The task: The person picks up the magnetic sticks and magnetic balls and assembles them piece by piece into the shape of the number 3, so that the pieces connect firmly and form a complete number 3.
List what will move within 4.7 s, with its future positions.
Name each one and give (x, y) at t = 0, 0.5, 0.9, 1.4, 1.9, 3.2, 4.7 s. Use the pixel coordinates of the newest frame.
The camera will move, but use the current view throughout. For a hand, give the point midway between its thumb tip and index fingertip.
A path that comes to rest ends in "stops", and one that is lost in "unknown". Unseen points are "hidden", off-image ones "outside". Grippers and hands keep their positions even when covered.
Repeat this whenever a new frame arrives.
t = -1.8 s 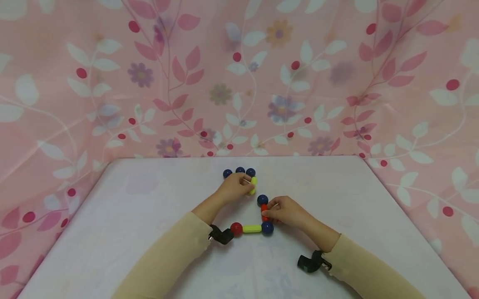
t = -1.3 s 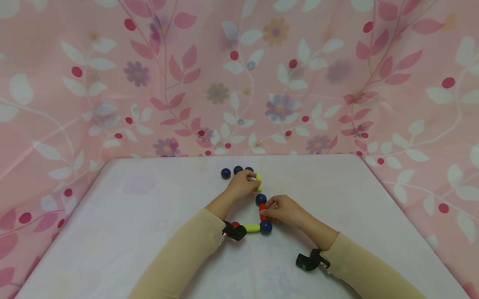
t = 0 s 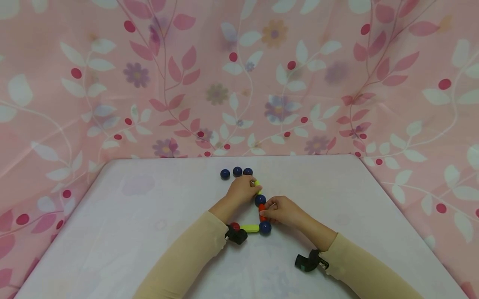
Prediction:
blue magnetic ball: (225, 174) (225, 174) (225, 174) (225, 174) hidden (224, 173) (256, 174)
left hand: (257, 185) (258, 186) (258, 186) (254, 184) (235, 172) (227, 173) (255, 173)

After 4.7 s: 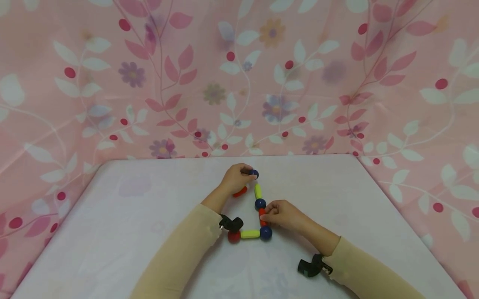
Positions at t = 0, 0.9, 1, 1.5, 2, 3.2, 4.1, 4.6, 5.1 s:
left hand: (253, 174) (254, 179) (254, 180) (255, 181) (253, 180) (240, 186) (236, 190) (233, 187) (238, 182)
right hand: (262, 218) (262, 219) (262, 219) (262, 220) (262, 219) (263, 219) (266, 214) (264, 192) (258, 180)

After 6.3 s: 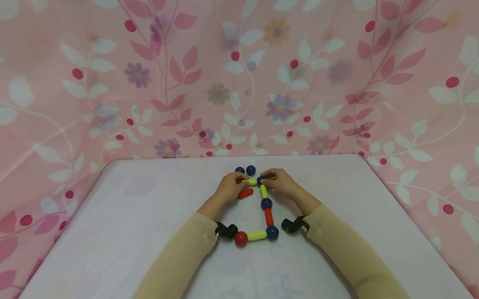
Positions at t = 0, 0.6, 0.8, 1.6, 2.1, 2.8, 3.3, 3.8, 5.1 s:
blue magnetic ball: (239, 170) (239, 170) (239, 170) (239, 170) (238, 171) (235, 175) (233, 181) stops
left hand: (247, 182) (244, 180) (241, 177) (239, 168) (237, 170) (234, 174) (232, 180) stops

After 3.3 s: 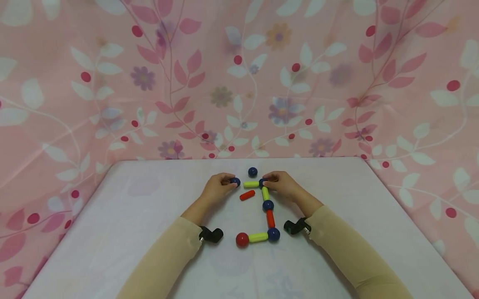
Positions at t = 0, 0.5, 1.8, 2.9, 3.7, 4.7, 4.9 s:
red magnetic stick: (247, 195) (247, 195) (247, 195) (248, 195) (247, 198) (247, 202) (250, 205)
left hand: (234, 182) (236, 183) (237, 182) (245, 196) (244, 199) (243, 204) (245, 206)
right hand: (262, 182) (262, 182) (262, 180) (263, 179) (264, 180) (270, 198) (269, 201)

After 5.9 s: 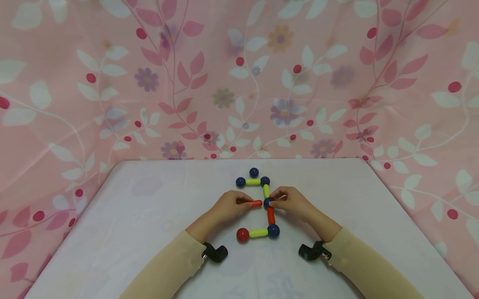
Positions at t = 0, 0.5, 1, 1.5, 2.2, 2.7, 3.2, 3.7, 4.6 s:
left hand: (251, 205) (253, 204) (253, 203) (253, 203) (251, 189) (252, 172) (252, 167) (254, 171) (249, 167)

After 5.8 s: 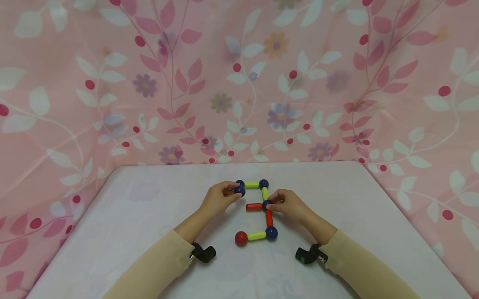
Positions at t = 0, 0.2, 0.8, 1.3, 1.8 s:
blue magnetic ball: (239, 191) (237, 198) (238, 206) stops
left hand: (239, 191) (237, 199) (238, 207) stops

